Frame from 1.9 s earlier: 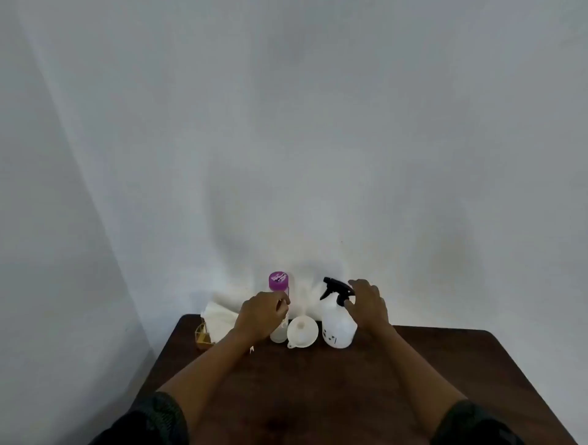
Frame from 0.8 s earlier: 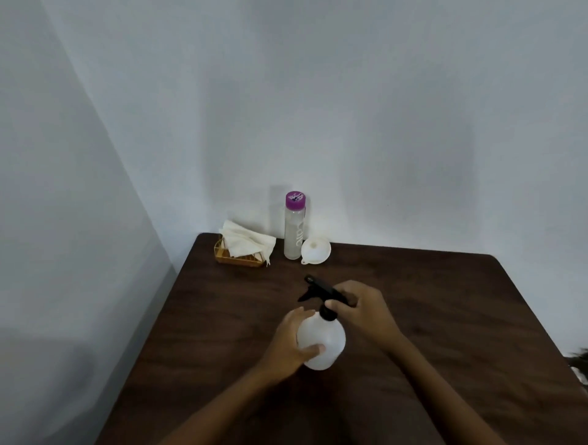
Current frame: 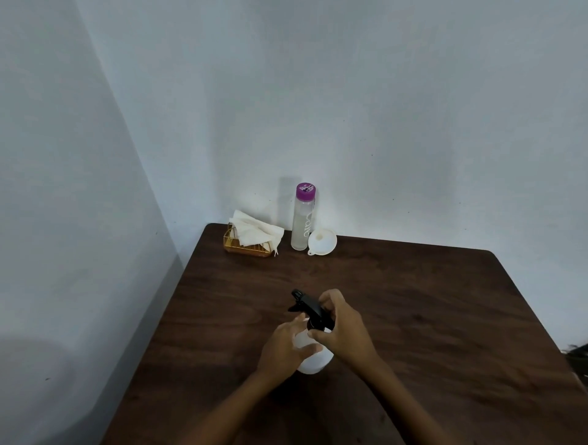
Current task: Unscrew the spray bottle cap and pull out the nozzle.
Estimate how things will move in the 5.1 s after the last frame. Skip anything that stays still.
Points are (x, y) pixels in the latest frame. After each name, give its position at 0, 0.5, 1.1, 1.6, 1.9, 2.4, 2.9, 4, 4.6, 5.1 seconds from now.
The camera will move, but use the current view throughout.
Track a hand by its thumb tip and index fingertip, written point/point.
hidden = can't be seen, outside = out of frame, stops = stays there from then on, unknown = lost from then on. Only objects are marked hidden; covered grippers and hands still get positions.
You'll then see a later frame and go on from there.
black spray nozzle with tube: (312, 310) (313, 315) (313, 316) (313, 316) (313, 317) (312, 319) (313, 317) (312, 317) (311, 314) (333, 275)
right hand: (308, 332)/(317, 305) (312, 334)/(326, 283) (310, 332)/(338, 282) (313, 334)/(341, 285) (311, 329)/(333, 286) (311, 332)/(329, 289) (311, 332)/(328, 291) (306, 337)/(317, 316) (307, 331)/(316, 314) (329, 301)/(333, 286)

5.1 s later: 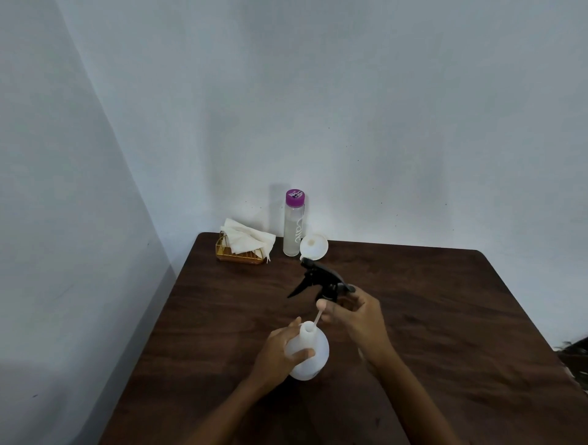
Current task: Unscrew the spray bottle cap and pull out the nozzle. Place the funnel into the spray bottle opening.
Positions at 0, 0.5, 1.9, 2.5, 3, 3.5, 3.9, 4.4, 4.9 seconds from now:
black spray nozzle with tube: (322, 278) (382, 219) (368, 330) (361, 332) stops
white plastic funnel: (314, 247) (314, 247) (314, 247) (314, 247) (313, 246) (311, 263) (312, 279) (311, 297) (313, 302)
left hand: (317, 349)/(303, 320) (315, 349)/(302, 321) (317, 349)/(302, 317) (291, 257)/(295, 254) (283, 256)/(286, 252) (281, 267)/(281, 259) (286, 283)/(288, 281) (282, 293)/(284, 288) (282, 297)/(288, 292)
right hand: (317, 304)/(321, 289) (376, 245)/(382, 226) (367, 335)/(376, 350) (334, 263)/(331, 263) (324, 237)/(322, 234) (328, 259)/(324, 260) (330, 271)/(328, 271) (332, 288)/(331, 288) (335, 295)/(331, 294)

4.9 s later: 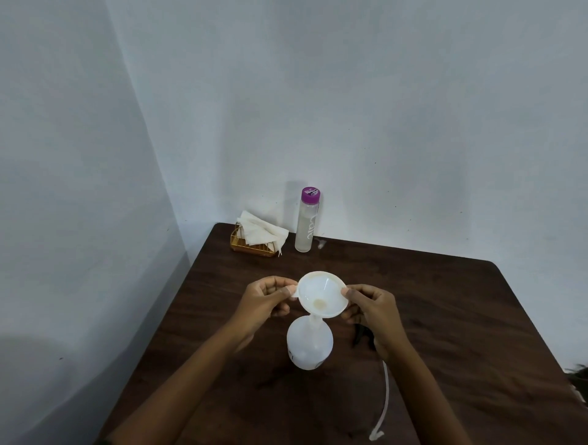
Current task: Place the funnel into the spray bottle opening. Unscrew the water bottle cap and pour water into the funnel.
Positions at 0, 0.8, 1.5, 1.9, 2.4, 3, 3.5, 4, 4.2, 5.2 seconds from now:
white plastic funnel: (322, 295) (319, 305) stops
tall clear water bottle: (306, 227) (306, 227) (306, 227) (305, 228) (350, 223) (411, 283) (412, 316) (410, 306) (420, 304) (411, 297)
purple bottle cap: (311, 195) (311, 195) (309, 194) (309, 200) (369, 185) (440, 219) (442, 240) (435, 233) (462, 227) (458, 220)
left hand: (292, 287)/(298, 283) (291, 293)/(295, 294) (249, 257)/(257, 253) (252, 244)/(262, 238) (294, 224)/(303, 206) (438, 270)/(418, 224) (427, 263)/(425, 198) (463, 245)/(458, 214) (442, 232)/(447, 195) (432, 230)/(451, 204)
right hand: (342, 290)/(339, 289) (341, 296)/(341, 301) (298, 204)/(316, 186) (298, 212)/(311, 194) (352, 203)/(378, 180) (419, 248)/(457, 205) (409, 284)/(399, 263) (389, 270)/(411, 238) (408, 264)/(418, 241) (392, 259)/(409, 238)

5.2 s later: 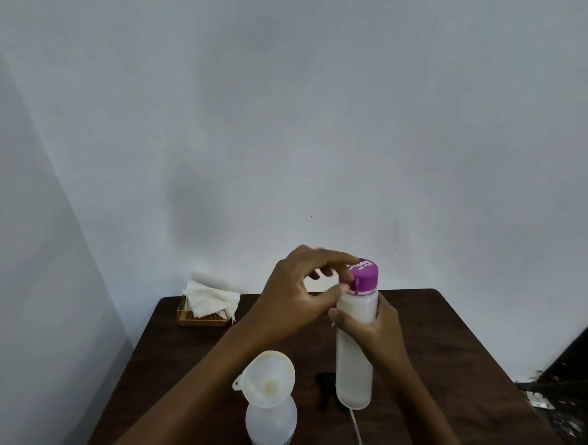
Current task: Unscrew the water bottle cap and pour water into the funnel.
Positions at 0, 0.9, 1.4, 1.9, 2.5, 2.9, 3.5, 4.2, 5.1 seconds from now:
tall clear water bottle: (356, 348) (354, 352) (349, 350) (342, 369) (337, 385) (338, 380) (337, 377) (336, 372) (335, 371)
purple bottle cap: (362, 275) (342, 282) (313, 281) (203, 348) (217, 444) outside stops
left hand: (350, 283)/(360, 257) (350, 301)/(349, 263) (325, 303)/(321, 261) (220, 364)/(200, 335) outside/(213, 428) (264, 419)/(239, 343) (278, 401)/(265, 344) (280, 396)/(268, 342) (280, 397)/(266, 339)
right hand: (328, 314)/(340, 290) (321, 325)/(336, 299) (319, 329)/(332, 301) (310, 368)/(314, 333) (306, 393)/(307, 362) (309, 391)/(307, 358) (307, 392)/(306, 363) (310, 387)/(305, 356) (312, 388)/(306, 357)

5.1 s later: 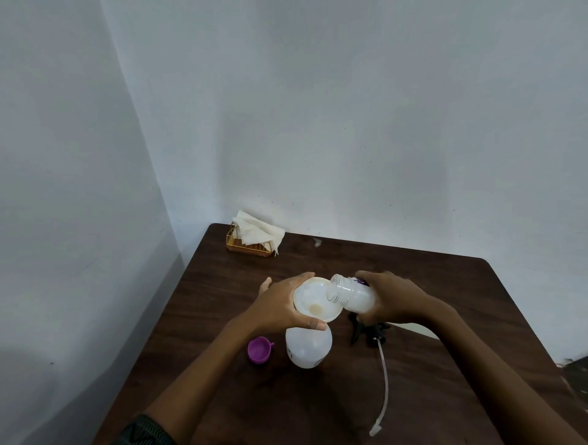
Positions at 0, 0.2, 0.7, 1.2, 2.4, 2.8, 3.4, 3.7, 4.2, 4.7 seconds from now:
left hand: (327, 320)/(315, 271) (327, 320)/(315, 271) (327, 319)/(315, 270) (329, 319)/(321, 277) stops

